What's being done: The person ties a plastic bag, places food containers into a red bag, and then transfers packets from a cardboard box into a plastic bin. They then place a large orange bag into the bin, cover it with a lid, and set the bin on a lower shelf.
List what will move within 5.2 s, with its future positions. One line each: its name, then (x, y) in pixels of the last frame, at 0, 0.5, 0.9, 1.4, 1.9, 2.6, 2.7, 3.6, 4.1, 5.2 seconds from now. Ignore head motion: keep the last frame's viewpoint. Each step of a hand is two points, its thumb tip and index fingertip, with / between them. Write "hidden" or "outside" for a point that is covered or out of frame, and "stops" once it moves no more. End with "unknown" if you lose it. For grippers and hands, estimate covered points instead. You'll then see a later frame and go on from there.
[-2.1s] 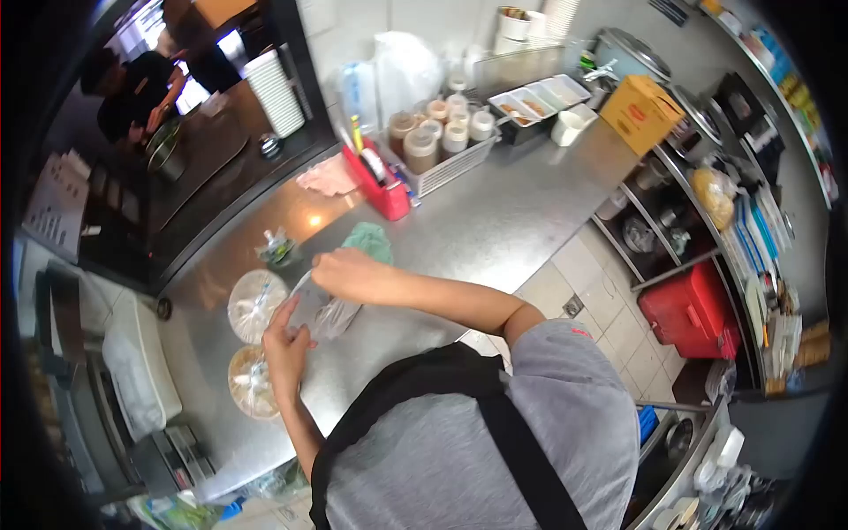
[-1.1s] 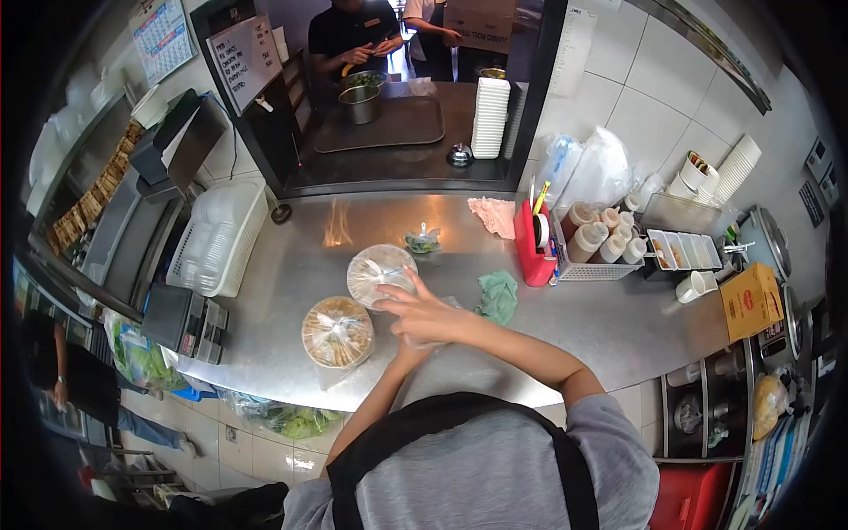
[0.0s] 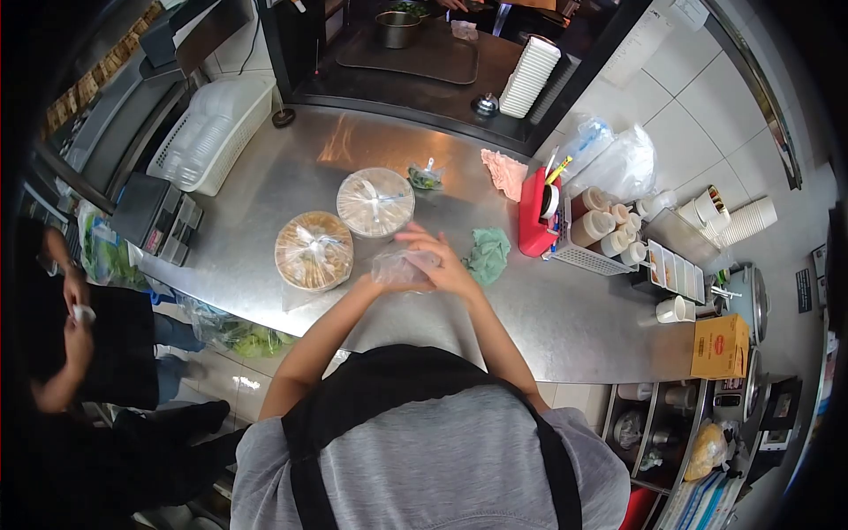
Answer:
small clear plastic bag with sauce cups: (400, 269) (449, 260) (450, 260) (444, 253) (448, 241) (483, 227) (527, 233) (420, 303) (413, 286) (411, 282)
left hand: (428, 293)/(431, 257) (427, 266)/(426, 238) (441, 268)/(437, 239) (435, 262)/(435, 236) (441, 257)/(439, 240) (482, 233)/(486, 226) (504, 242)/(512, 234) (430, 291)/(430, 282) (423, 279)/(426, 271) (405, 263)/(410, 265)
right hand: (407, 264)/(406, 248) (485, 242)/(472, 225) (450, 268)/(447, 236) (445, 234)/(439, 230) (452, 255)/(445, 225) (480, 271)/(486, 286) (486, 270)/(485, 291) (445, 281)/(450, 276) (438, 273)/(433, 275) (415, 268)/(424, 254)

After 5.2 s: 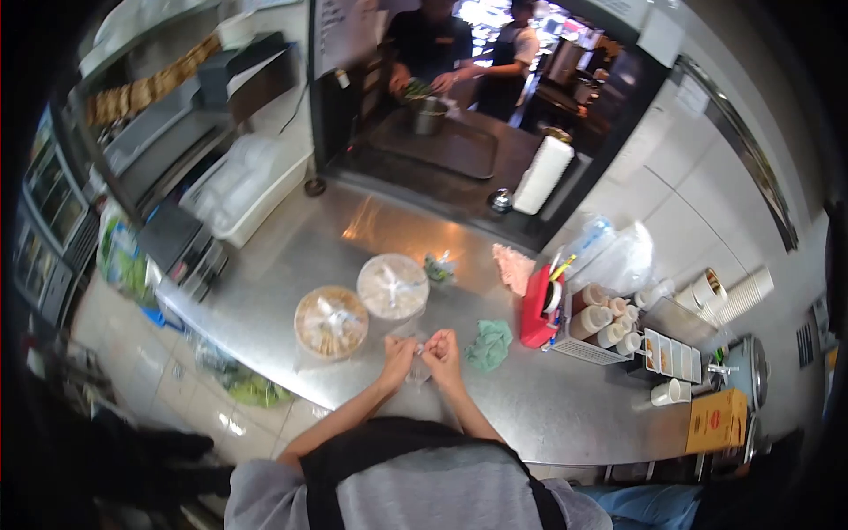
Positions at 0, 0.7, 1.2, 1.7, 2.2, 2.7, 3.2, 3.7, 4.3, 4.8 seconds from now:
small clear plastic bag with sauce cups: (416, 362) (407, 346) (388, 342) (385, 350) stops
green cleaning cloth: (489, 344) (489, 344) (487, 343) (491, 381) (467, 365) stops
red tote bag: hidden hidden hidden (406, 432) (406, 432) (405, 426) (405, 429) (385, 455) outside outside
left hand: (414, 344)/(418, 347) (409, 347)/(409, 344) (394, 355)/(392, 341) (473, 417)/(464, 417) (390, 511)/(385, 506) (402, 470)/(401, 462) (406, 431)/(402, 422) (389, 438)/(391, 426) (265, 524)/(266, 510) (226, 521)/(225, 511)
right hand: (423, 350)/(433, 339) (414, 347)/(415, 345) (479, 353)/(480, 339) (500, 375)/(497, 373) (411, 425)/(410, 417) (433, 408)/(436, 402) (441, 404)/(445, 399) (393, 463)/(393, 462) (400, 437)/(393, 427) (347, 462)/(351, 460)

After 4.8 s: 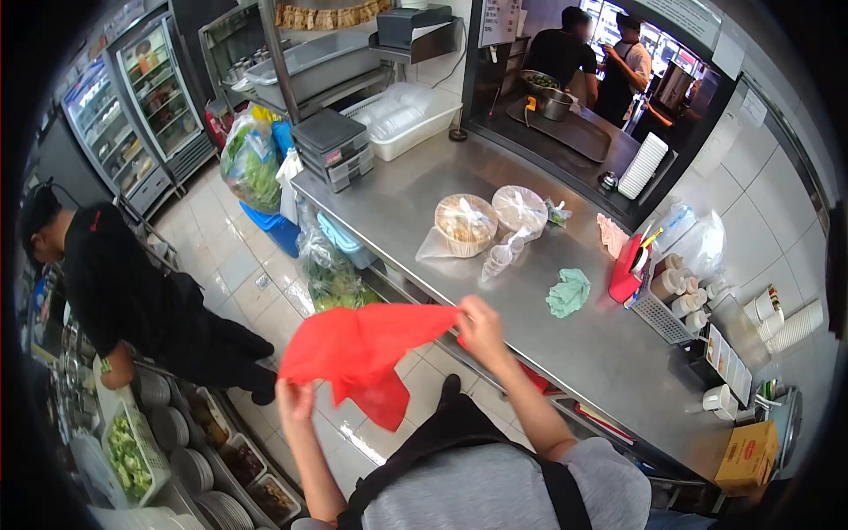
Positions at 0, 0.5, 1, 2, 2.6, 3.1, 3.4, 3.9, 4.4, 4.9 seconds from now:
red tote bag: (362, 351) (360, 175) (368, 134) (422, 91) (413, 99) (395, 100) (424, 102) (427, 98) (434, 105) (443, 116)
left hand: (289, 366)/(293, 355) (283, 186)/(284, 161) (368, 108)/(372, 96) (450, 82)/(452, 72) (367, 185)/(369, 165) (312, 156)/(328, 147) (327, 181)/(338, 179) (326, 150)/(325, 140) (366, 150)/(365, 126) (387, 151)/(380, 135)
right hand: (459, 311)/(463, 311) (462, 196)/(464, 185) (415, 137)/(396, 151) (454, 99)/(456, 50) (504, 114)/(502, 108) (492, 183)/(483, 184) (501, 133)/(493, 124) (493, 125)/(483, 124) (485, 115)/(484, 97) (536, 225)/(533, 234)

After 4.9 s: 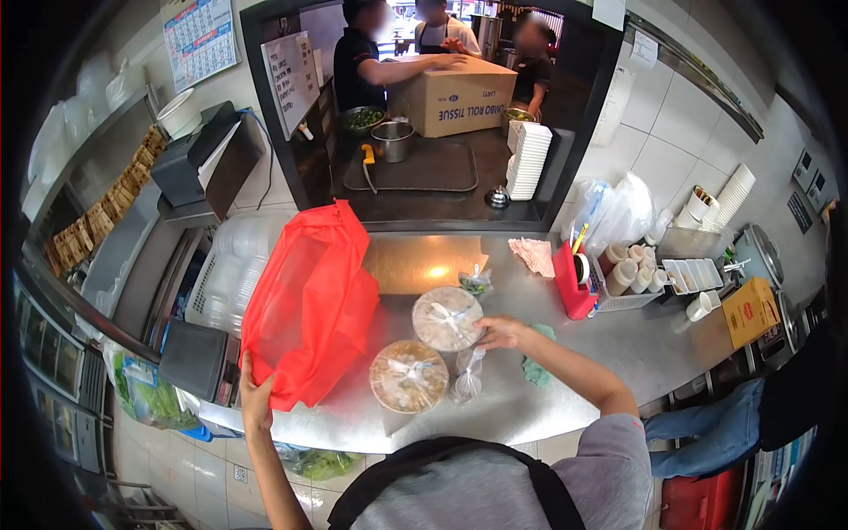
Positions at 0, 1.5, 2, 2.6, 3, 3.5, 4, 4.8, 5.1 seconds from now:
wrapped round container of pale food: (447, 319) (297, 344) (318, 344) (301, 332) stops
wrapped round container of brown food: (408, 376) (408, 376) (408, 376) (408, 376) (408, 376) (406, 373) (394, 397) (285, 373) (308, 365)
red tote bag: (309, 305) (292, 328) (296, 365) (316, 355) (310, 354) (312, 355) (300, 360) (288, 357) (285, 353)
left hand: (277, 375)/(251, 349) (284, 374)/(256, 334) (312, 394)/(312, 394) (345, 401)/(335, 378) (336, 386)/(322, 364) (313, 410)/(285, 380) (295, 409)/(265, 389) (284, 416)/(254, 386) (277, 401)/(249, 373)
right hand: (474, 323)/(471, 326) (325, 345)/(313, 341) (338, 332)/(333, 328) (328, 310)/(326, 308) (432, 412)/(427, 413) (429, 392)/(427, 391) (433, 395)/(428, 391) (307, 372)/(307, 372) (308, 348)/(300, 331)

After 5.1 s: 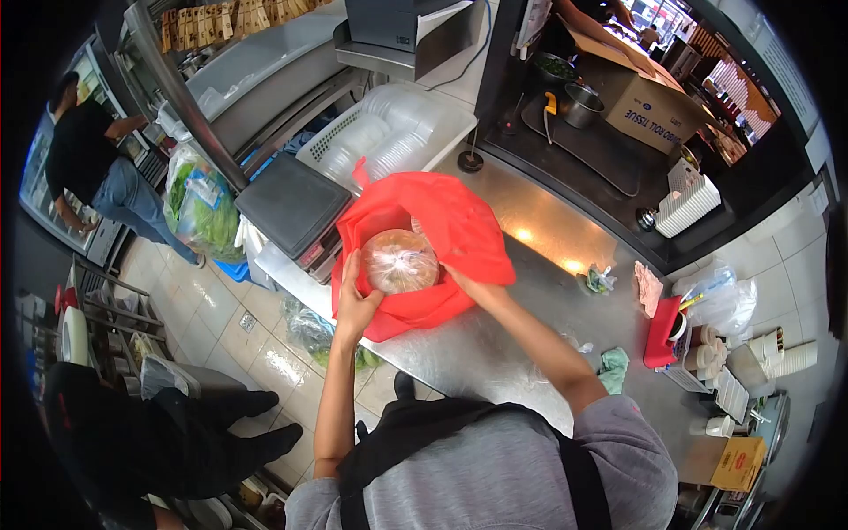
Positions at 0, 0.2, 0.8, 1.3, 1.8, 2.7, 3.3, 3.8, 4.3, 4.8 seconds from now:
small clear plastic bag with sauce cups: (572, 348) (572, 348) (553, 365) (492, 314) (437, 276) (443, 268) (443, 268) (443, 268) hidden hidden
green cleaning cloth: (612, 370) (612, 370) (612, 370) (612, 370) (612, 370) (612, 370) (613, 373) (593, 392) (664, 418) (687, 413)
red tote bag: (421, 252) (433, 255) (457, 263) (435, 263) (455, 275) (438, 261) (455, 265) stops
small tied bag of greens: (599, 280) (599, 280) (599, 280) (599, 280) (599, 280) (413, 217) hidden hidden hidden hidden
left hand: (376, 294)/(359, 250) (387, 302)/(372, 255) (453, 312)/(440, 264) (466, 340)/(467, 334) (488, 341)/(482, 329) (380, 216)/(388, 204) (525, 339)/(546, 323) (576, 437)/(601, 418) (650, 445)/(665, 422) (680, 442)/(680, 418)
right hand: (441, 257)/(442, 235) (465, 237)/(464, 212) (557, 390)/(559, 353) (505, 347)/(500, 305) (483, 306)/(473, 282) (410, 241)/(405, 219) (587, 382)/(605, 373) (569, 417)/(588, 399) (642, 491)/(650, 483) (697, 497)/(695, 490)

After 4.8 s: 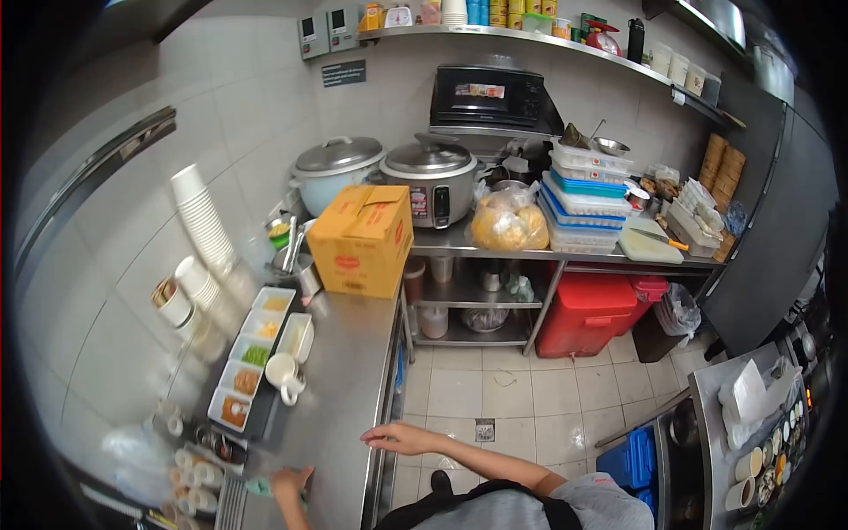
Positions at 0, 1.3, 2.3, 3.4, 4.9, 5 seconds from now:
yellow cardboard box: (362, 238) (365, 220) (361, 236) (366, 254) hidden hidden
left hand: (312, 470)/(286, 471) (315, 190)/(315, 200) (357, 271)/(345, 260) (396, 331)/(380, 330) unknown
right hand: (371, 444)/(364, 440) (382, 180)/(387, 183) (428, 266)/(422, 239) (500, 363)/(499, 366) unknown

